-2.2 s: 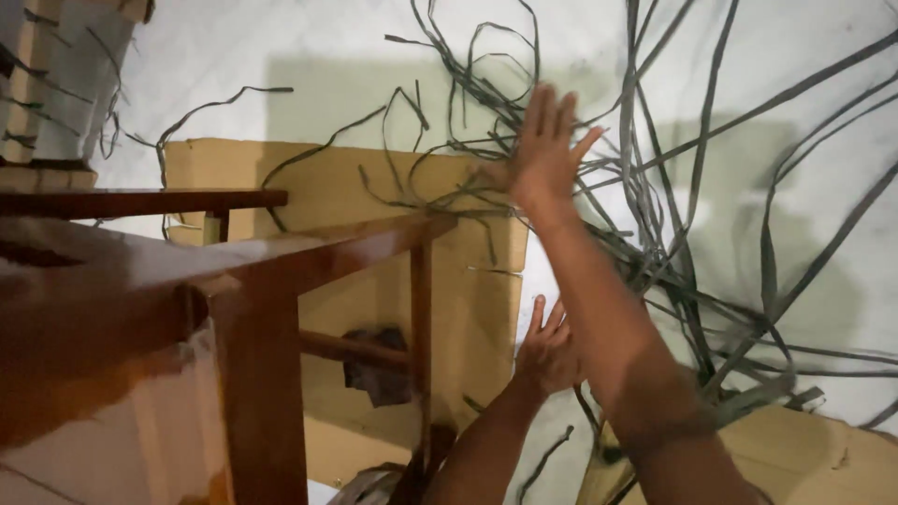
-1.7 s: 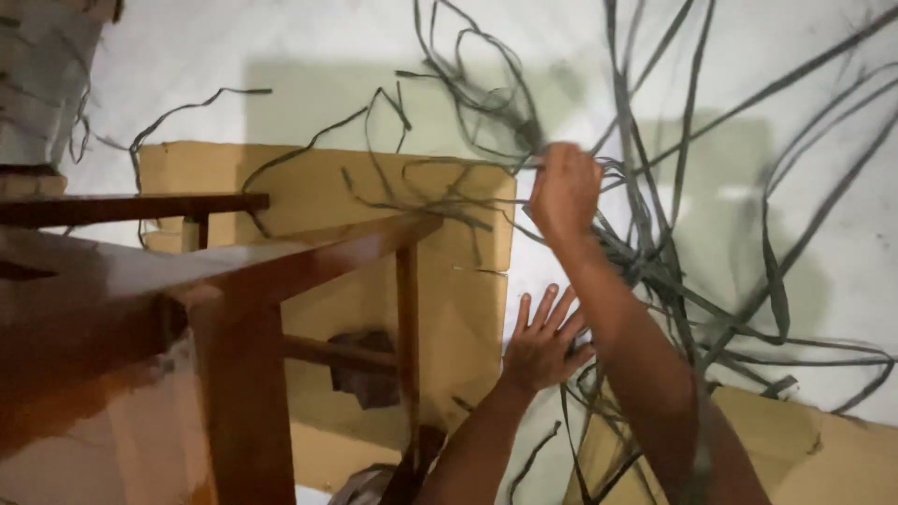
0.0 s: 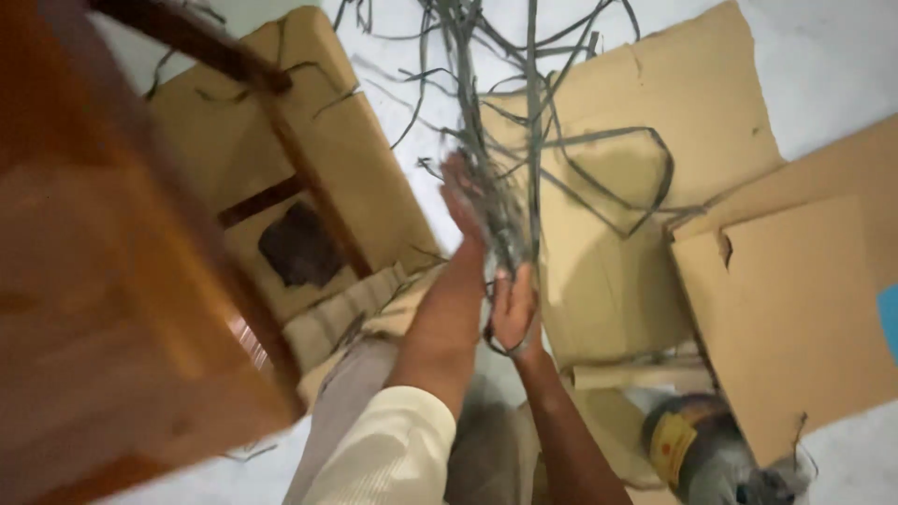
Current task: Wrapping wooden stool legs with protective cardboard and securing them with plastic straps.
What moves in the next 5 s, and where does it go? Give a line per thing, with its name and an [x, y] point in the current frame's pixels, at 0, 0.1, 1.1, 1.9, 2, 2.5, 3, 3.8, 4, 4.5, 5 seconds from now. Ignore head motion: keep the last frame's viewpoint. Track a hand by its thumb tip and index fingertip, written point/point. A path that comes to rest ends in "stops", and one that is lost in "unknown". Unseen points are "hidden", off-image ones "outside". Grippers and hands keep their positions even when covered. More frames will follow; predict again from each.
bundle of dark plastic straps: [498, 196] [490, 217] [460, 395] stops
dark plastic strap: hidden hidden [537, 404] [559, 430] [553, 423] [473, 408] [478, 377] [347, 467] [335, 482] [348, 468] [256, 308]
left hand: [441, 186]/[447, 166] [465, 205]/[468, 198] [378, 409]/[388, 394] [383, 377]/[393, 369] [385, 378]/[394, 369] [383, 385]/[393, 374] [389, 391]/[400, 377] [315, 442]/[326, 430] [253, 425]/[253, 413] [181, 320]/[179, 276] [201, 274]/[195, 258]
right hand: [499, 285]/[517, 269] [496, 293]/[516, 282] [497, 419]/[505, 413] [564, 431]/[573, 431] [557, 421]/[579, 425] [451, 423]/[458, 408] [467, 401]/[472, 380] [357, 483]/[357, 475] [363, 494]/[367, 493] [353, 480]/[359, 490] [277, 325]/[300, 347]

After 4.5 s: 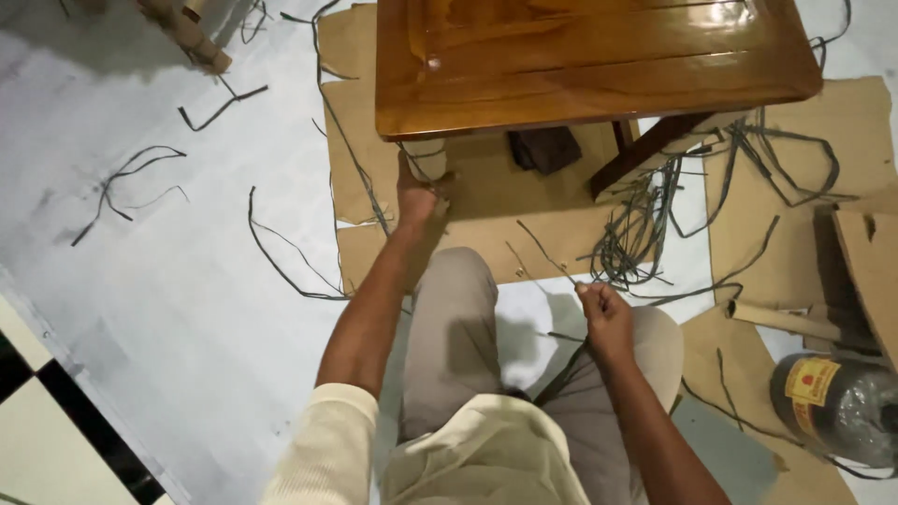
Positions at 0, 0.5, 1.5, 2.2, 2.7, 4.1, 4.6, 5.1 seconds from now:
dark plastic strap: [572, 283] [501, 160] [457, 173] [438, 150] [448, 130] [457, 162] [460, 163] [468, 161]
left hand: [434, 170]/[419, 147] [414, 160]/[407, 149] [450, 167]/[419, 154] [436, 166]/[428, 135] [442, 125]/[440, 130] [455, 158]/[451, 160] [465, 166]/[467, 163] [463, 171]/[464, 162]
right hand: [581, 289]/[581, 303] [524, 168]/[537, 188] [425, 170]/[449, 151] [450, 164]/[483, 124] [455, 159]/[481, 131] [470, 176]/[469, 174] [463, 176]/[461, 178] [480, 164]/[479, 166]

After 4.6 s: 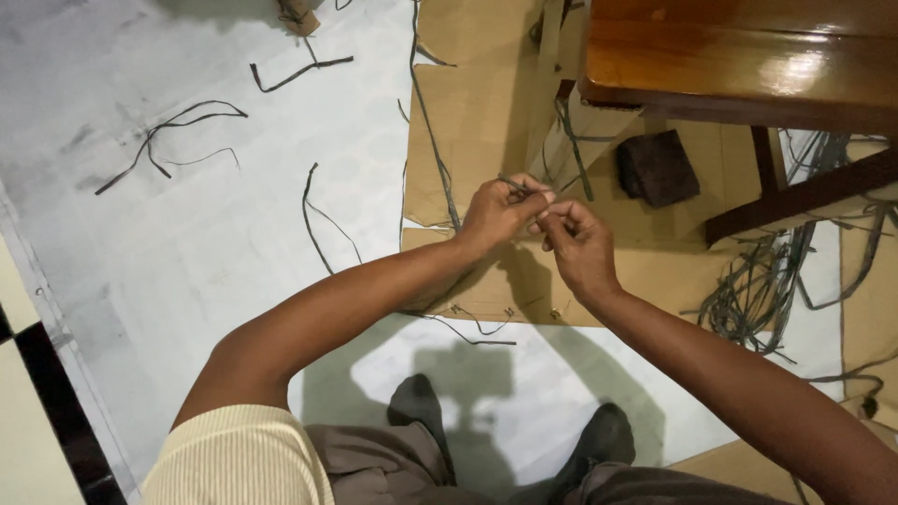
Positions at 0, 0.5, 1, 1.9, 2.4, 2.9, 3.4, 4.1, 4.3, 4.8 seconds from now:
dark plastic strap: [544, 196] [559, 195] [551, 196] [541, 178] [545, 173] [540, 176] [542, 178] [548, 169] [550, 169] [557, 165]
left hand: [551, 201]/[553, 197] [550, 206]/[552, 196] [543, 207]/[546, 196] [517, 160]/[525, 175] [537, 179]/[539, 182] [534, 181]/[537, 169] [533, 192]/[537, 175] [518, 142]/[519, 145] stops
right hand: [543, 213]/[540, 214] [576, 201]/[572, 204] [562, 183]/[562, 199] [552, 186]/[557, 181] [558, 183]/[564, 185] [550, 193]/[551, 190] [550, 188]/[549, 185] [565, 188]/[569, 189] [575, 190]/[576, 189] [581, 191]/[583, 194]

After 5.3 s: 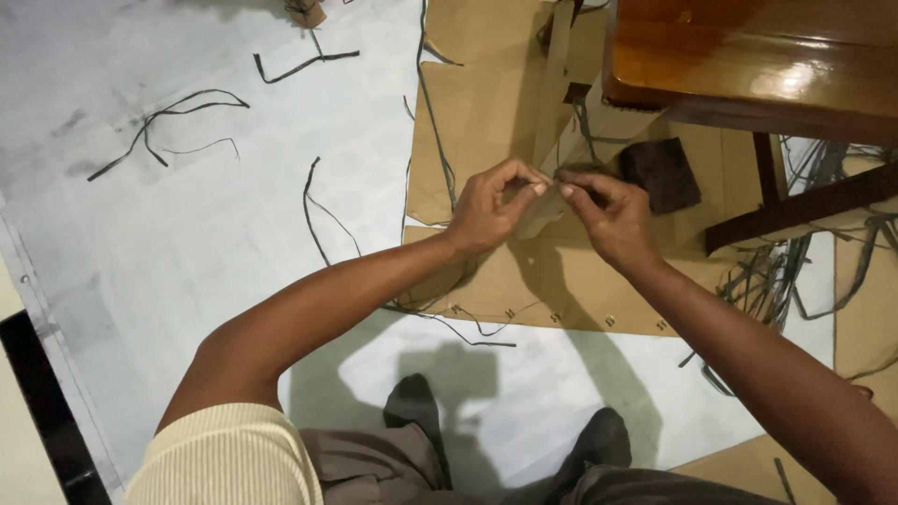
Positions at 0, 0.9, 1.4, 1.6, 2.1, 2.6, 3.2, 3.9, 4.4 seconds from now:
dark plastic strap: [553, 180] [556, 171] [557, 172] [559, 170] [561, 169] [555, 172] [554, 174] [558, 178] [696, 154]
left hand: [544, 189]/[542, 188] [545, 171]/[548, 172] [541, 168]/[549, 168] [541, 167]/[548, 169] [542, 166]/[552, 166] [537, 171]/[544, 171] [537, 161]/[545, 157] [539, 158]/[547, 150] [570, 110]/[571, 33]
right hand: [561, 189]/[563, 180] [565, 185]/[563, 188] [559, 180]/[570, 187] [558, 182]/[560, 183] [560, 181]/[559, 182] [557, 185]/[556, 182] [562, 191]/[562, 192] [557, 214]/[558, 212] outside

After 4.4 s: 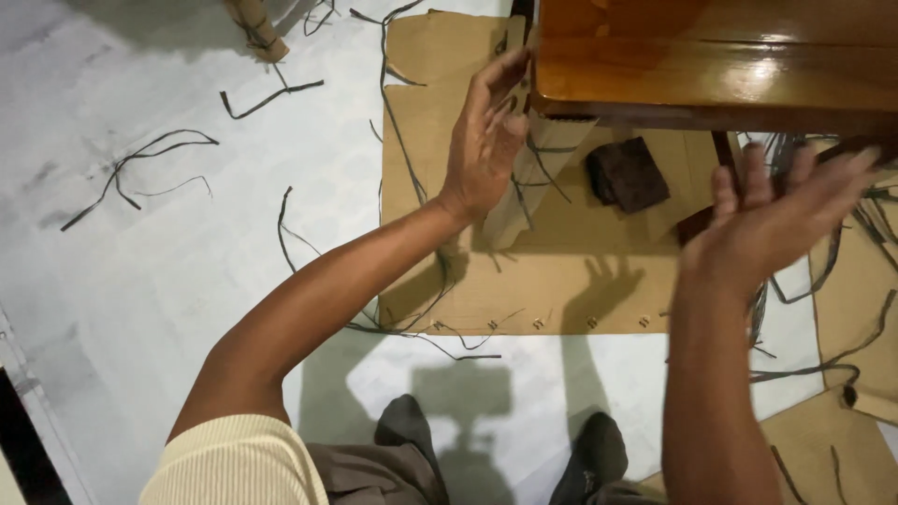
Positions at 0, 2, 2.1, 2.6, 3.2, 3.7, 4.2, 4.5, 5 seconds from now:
dark plastic strap: hidden hidden hidden [727, 277] [687, 264] [564, 232] [647, 230] [688, 183] [645, 198]
left hand: [523, 123]/[521, 54] [646, 45]/[633, 20] [625, 73]/[602, 35] [551, 278]/[551, 265] [562, 278]/[577, 253] [554, 223]/[561, 230] [538, 183]/[543, 184] [570, 184]/[570, 137] [602, 204]/[590, 162]
right hand: [847, 182]/[860, 153] [857, 61]/[828, 92] [829, 119]/[806, 141] [735, 302]/[729, 290] [636, 285]/[620, 267] [582, 233]/[577, 209] [664, 233]/[656, 235] [692, 176]/[684, 170] [633, 198]/[636, 195]

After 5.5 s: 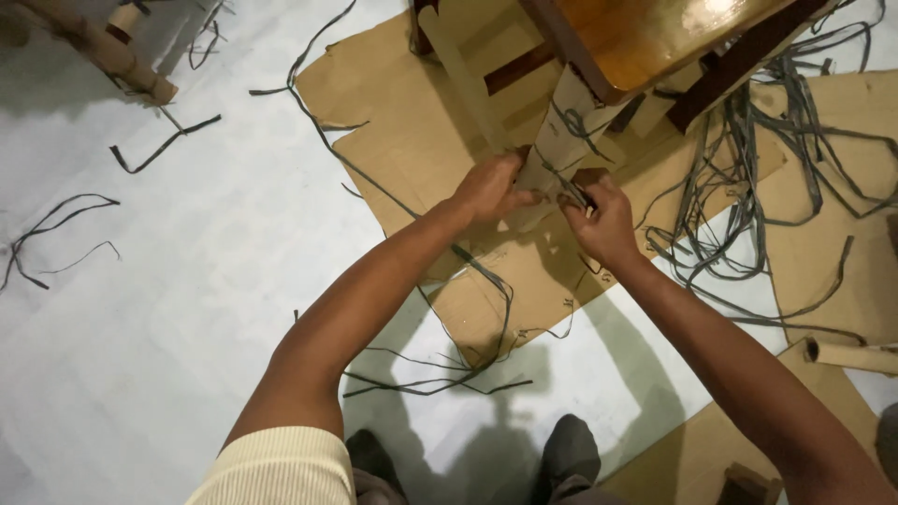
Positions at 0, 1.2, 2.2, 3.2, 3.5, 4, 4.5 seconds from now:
dark plastic strap: [578, 199] [561, 188] [535, 224] [527, 216] [531, 213] [524, 207] [522, 208]
left hand: [538, 197]/[520, 167] [512, 159]/[510, 149] [506, 215]/[508, 214] [529, 229]/[527, 227] [516, 224]/[522, 214] [510, 215]/[519, 210] [512, 219]/[511, 217]
right hand: [564, 197]/[567, 189] [530, 192]/[550, 155] [562, 218]/[556, 210] [530, 202]/[533, 205] [541, 206]/[538, 202] [536, 219]/[526, 207] [537, 221]/[528, 209]

